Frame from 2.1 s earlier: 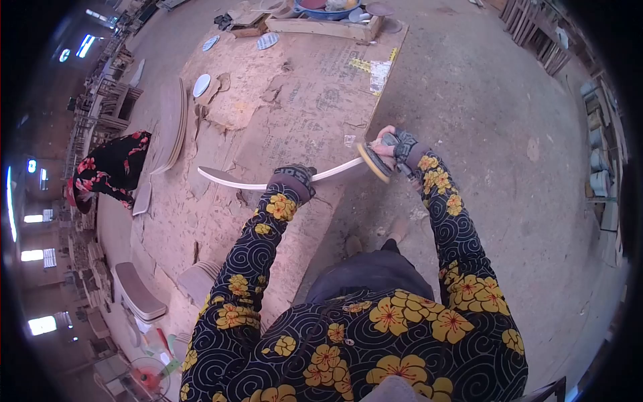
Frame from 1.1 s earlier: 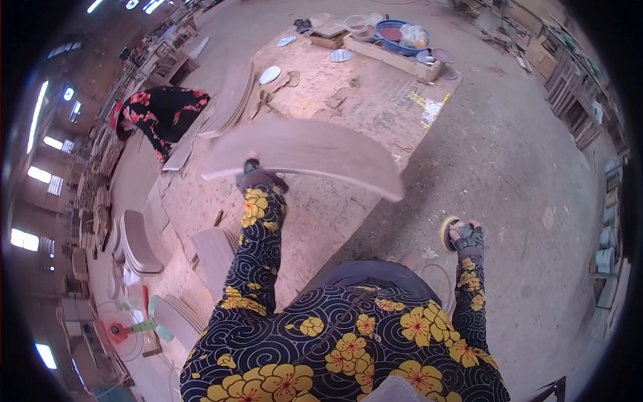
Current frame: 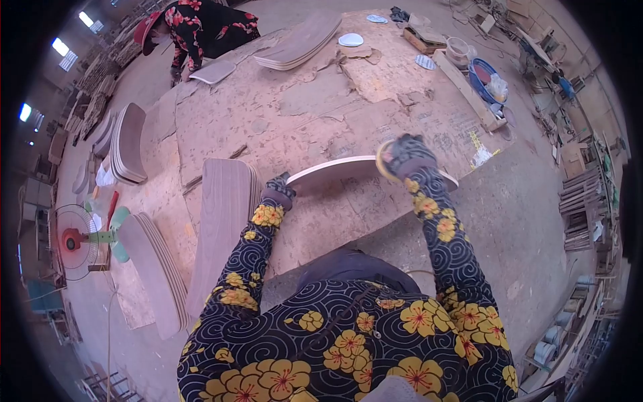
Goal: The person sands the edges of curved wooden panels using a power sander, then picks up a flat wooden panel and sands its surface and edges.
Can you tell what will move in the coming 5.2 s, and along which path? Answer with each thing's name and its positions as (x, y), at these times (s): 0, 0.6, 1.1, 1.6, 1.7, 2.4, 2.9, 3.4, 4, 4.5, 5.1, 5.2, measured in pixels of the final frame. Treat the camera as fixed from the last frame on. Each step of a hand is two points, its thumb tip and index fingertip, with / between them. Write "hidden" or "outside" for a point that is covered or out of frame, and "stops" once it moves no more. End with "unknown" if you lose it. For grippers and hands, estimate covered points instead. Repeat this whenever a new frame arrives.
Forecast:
curved wooden panel: (364, 166) (354, 167) (370, 169) (380, 168) (384, 166) (402, 169) (400, 166) (405, 165) (404, 167) (400, 167) (394, 182) (394, 180)
power sander with yellow disc: (394, 160) (405, 156) (362, 157) (390, 153) (373, 157) (392, 166) (413, 164) (466, 179) (455, 174) (406, 162) (483, 213) (467, 205)
left hand: (297, 189)/(290, 182) (304, 185)/(292, 184) (301, 194)/(292, 191) (317, 184)/(311, 170) (331, 176)/(326, 163) (342, 184)/(339, 173) (345, 181)/(339, 169) (346, 177)/(341, 164) (349, 182)/(342, 166) (346, 182)/(340, 169) (352, 185)/(354, 171) (385, 184)/(388, 172)
right hand: (389, 153)/(400, 145) (393, 146)/(407, 140) (356, 156)/(369, 143) (385, 145)/(399, 137) (373, 149)/(387, 140) (392, 161)/(405, 152) (412, 154)/(420, 148) (460, 165)/(468, 164) (459, 164)/(466, 160) (407, 152)/(417, 142) (488, 207)/(490, 207) (469, 198)/(476, 194)

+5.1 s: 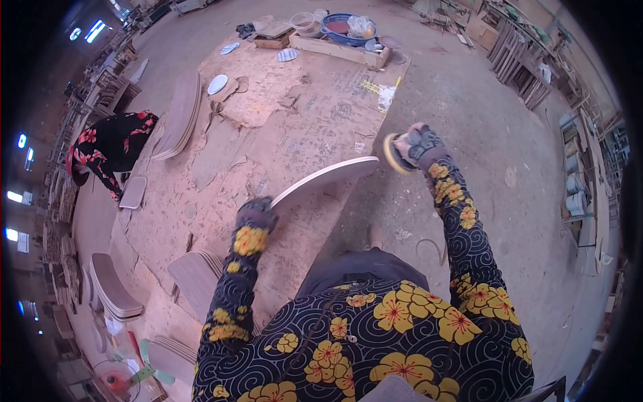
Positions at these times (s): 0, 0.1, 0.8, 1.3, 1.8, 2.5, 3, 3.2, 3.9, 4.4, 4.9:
curved wooden panel: (309, 185) (308, 183) (320, 175) stops
power sander with yellow disc: (403, 152) (382, 157) (382, 172) (387, 156) (371, 156) (383, 177) (382, 157) (384, 170) (380, 161) (360, 155) (383, 155)
left hand: (276, 214)/(271, 201) (301, 193)/(298, 180) (319, 180)/(314, 167) (319, 181)/(313, 172) stops
right hand: (402, 144)/(407, 141) (378, 150)/(385, 140) (380, 161)/(383, 160) (382, 150)/(386, 143) (365, 155)/(366, 141) (382, 166)/(384, 165) (376, 156)/(383, 144) (383, 159)/(388, 159) (379, 159)/(385, 143) (355, 154)/(360, 140) (381, 150)/(383, 144)

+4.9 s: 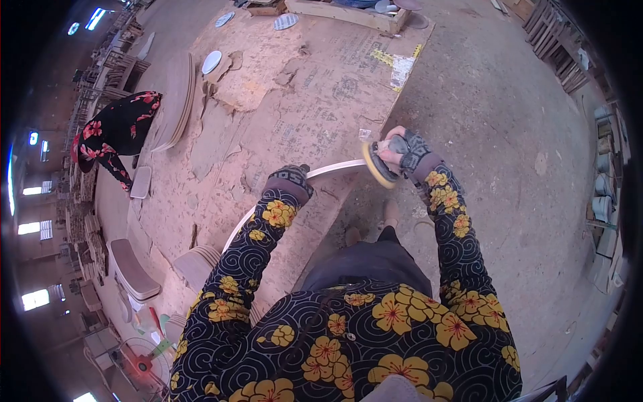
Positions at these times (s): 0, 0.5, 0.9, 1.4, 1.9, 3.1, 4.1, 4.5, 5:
curved wooden panel: (310, 175) (309, 175) (286, 194) (284, 196) (281, 202) (289, 208) (272, 224) (271, 224) (265, 228)
power sander with yellow disc: (384, 161) (385, 161) (318, 183) (274, 196) (253, 210) (409, 205) (258, 223) (282, 160) (277, 172)
left hand: (309, 184)/(302, 174) (310, 185)/(303, 172) (282, 205)/(276, 194) (240, 239)/(233, 232) (241, 240)/(233, 233) (278, 253)/(282, 234) (254, 260)/(244, 253) stops
right hand: (380, 155)/(386, 144) (384, 152)/(390, 142) (310, 183)/(319, 162) (288, 185)/(287, 171) (248, 213)/(251, 197) (403, 204)/(421, 187) (257, 230)/(254, 211) (268, 162)/(280, 142) (268, 180)/(268, 151)

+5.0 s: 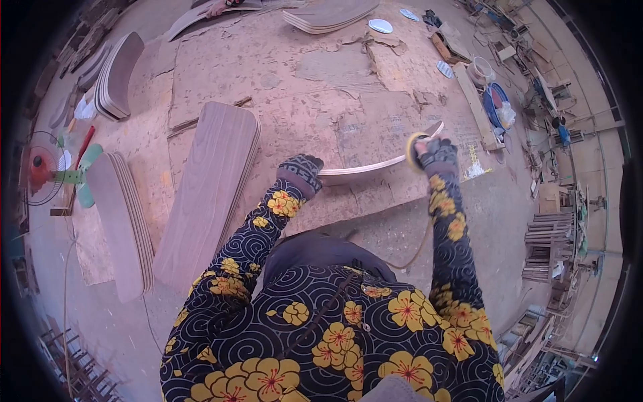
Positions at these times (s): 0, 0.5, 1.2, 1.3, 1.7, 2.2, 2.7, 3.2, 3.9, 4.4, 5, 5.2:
curved wooden panel: (368, 171) (365, 171) (368, 170) (363, 169) (359, 172) (374, 169) (375, 169) (378, 171) (382, 163) stops
power sander with yellow disc: (422, 152) (404, 152) (430, 145) (415, 148) (385, 158) (413, 153) (401, 154) (405, 159) (402, 156) (435, 135) (447, 124) (432, 153)
left hand: (322, 182)/(315, 170) (322, 181)/(314, 167) (323, 181)/(315, 167) (324, 180)/(313, 165) (319, 180)/(308, 164) (364, 176)/(358, 167) (363, 179)/(354, 169) (361, 180)/(354, 169) (362, 177)/(348, 162) (368, 175)/(350, 161) (361, 178)/(351, 165) (359, 179)/(348, 166)
right hand: (413, 149)/(430, 137) (394, 149)/(410, 133) (427, 136)/(443, 131) (409, 153)/(419, 134) (382, 160)/(400, 143) (409, 151)/(426, 137) (403, 151)/(408, 140) (407, 153)/(411, 138) (400, 164)/(404, 147) (434, 133)/(438, 128) (448, 117)/(452, 110) (431, 157)/(431, 141)

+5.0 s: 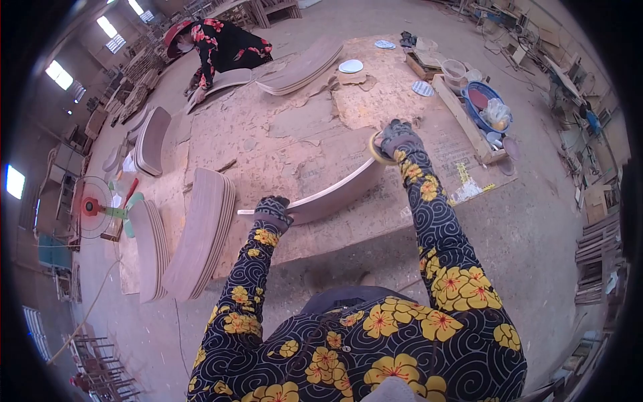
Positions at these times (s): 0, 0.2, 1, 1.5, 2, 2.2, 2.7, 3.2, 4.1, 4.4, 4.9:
curved wooden panel: (323, 201) (321, 203) (316, 204) (306, 208) (300, 210) (295, 214) (289, 212) (285, 222) (282, 218) (294, 214) (309, 201)
power sander with yellow disc: (385, 146) (348, 181) (363, 159) (321, 192) (337, 185) (290, 205) (303, 206) (294, 209) (302, 194) (352, 161) (364, 160)
left hand: (293, 216)/(284, 206) (292, 218)/(284, 207) (294, 218)/(284, 207) (294, 216)/(286, 206) (266, 222)/(270, 205) (253, 221)/(257, 207) (250, 222)/(257, 209) (253, 227)/(261, 213) (273, 227)/(271, 215) (286, 219)/(283, 210) (311, 208)/(305, 197)
right hand: (380, 138)/(391, 130) (343, 186)/(350, 169) (357, 152)/(365, 139) (315, 204)/(325, 182) (332, 188)/(348, 169) (285, 211)/(296, 196) (299, 211)/(312, 198) (287, 208)/(298, 194) (296, 197)/(309, 181) (344, 161)/(356, 148) (359, 158)/(365, 148)

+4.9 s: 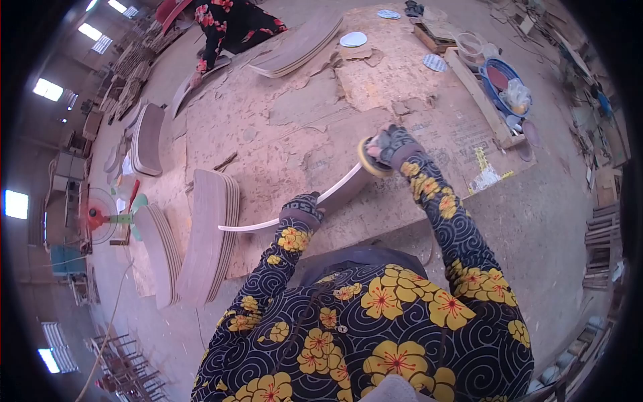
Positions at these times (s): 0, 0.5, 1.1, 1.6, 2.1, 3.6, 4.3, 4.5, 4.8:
curved wooden panel: (318, 202) (307, 206) (318, 203) (349, 205) (347, 201) (362, 222) (366, 217) stops
power sander with yellow disc: (378, 155) (360, 165) (399, 193) (415, 248) (409, 230) (450, 261) (432, 245) (421, 247) (430, 250)
left hand: (322, 211)/(315, 197) (323, 209)/(313, 197) (334, 210)/(334, 192) (342, 204)/(350, 191) (337, 205)/(345, 191) (361, 229)/(370, 213) (377, 231)/(384, 217) (377, 236)/(382, 221) (376, 231)/(382, 218)
right hand: (372, 154)/(379, 140) (356, 174)/(364, 153) (392, 198)/(417, 185) (409, 248)/(434, 245) (404, 229)/(422, 225) (452, 257)/(464, 252) (438, 240)/(445, 235) (429, 240)/(431, 238) (433, 248)/(442, 242)

